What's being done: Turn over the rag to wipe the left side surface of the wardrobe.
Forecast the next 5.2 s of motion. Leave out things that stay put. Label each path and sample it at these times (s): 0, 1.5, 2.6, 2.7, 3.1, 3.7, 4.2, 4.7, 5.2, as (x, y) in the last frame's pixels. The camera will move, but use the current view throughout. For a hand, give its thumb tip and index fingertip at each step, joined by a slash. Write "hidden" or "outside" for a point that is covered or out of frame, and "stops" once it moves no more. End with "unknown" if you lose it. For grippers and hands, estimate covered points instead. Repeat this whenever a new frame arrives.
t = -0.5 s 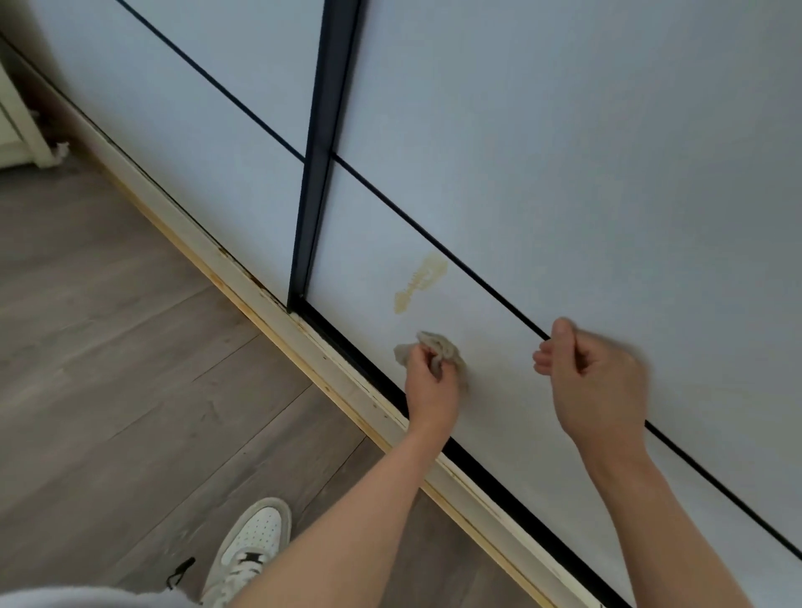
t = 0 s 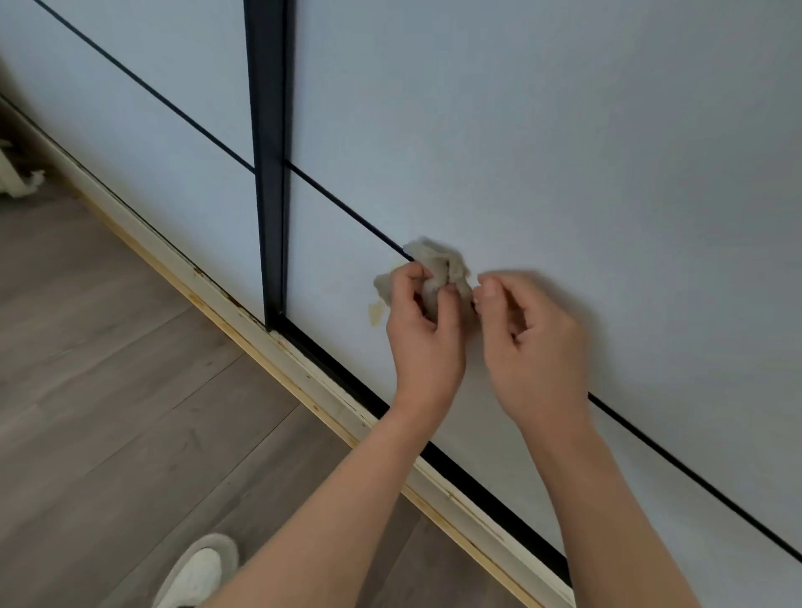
beige and pink rag: (429, 276) (342, 340) (345, 298) (326, 220) (362, 344) (467, 408) (483, 447) (384, 402) (567, 534)
left hand: (446, 284)/(446, 278) (350, 348)/(340, 336) (344, 307)/(349, 299) (330, 230)/(324, 227) (360, 349)/(360, 340) (484, 414)/(482, 405) (482, 453)/(484, 438) (400, 418)/(391, 408) (554, 536)/(576, 525)
right hand: (493, 284)/(476, 293) (517, 297)/(490, 303) (516, 305)/(491, 303) (514, 305)/(490, 300) (506, 320)/(491, 306) (591, 425)/(540, 429) (594, 453)/(541, 454) (615, 478)/(560, 475) (662, 518)/(605, 523)

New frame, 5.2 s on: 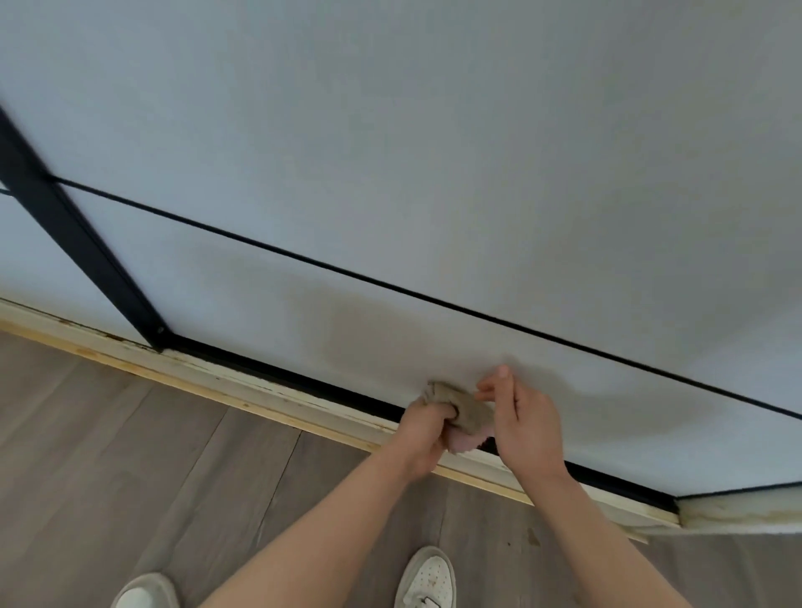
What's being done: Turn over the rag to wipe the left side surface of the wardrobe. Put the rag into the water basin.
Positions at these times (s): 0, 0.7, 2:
beige and pink rag: (461, 414) (42, 347) hidden
left hand: (452, 420)/(467, 403) outside unknown
right hand: (502, 365)/(476, 390) (113, 347)/(109, 344) unknown

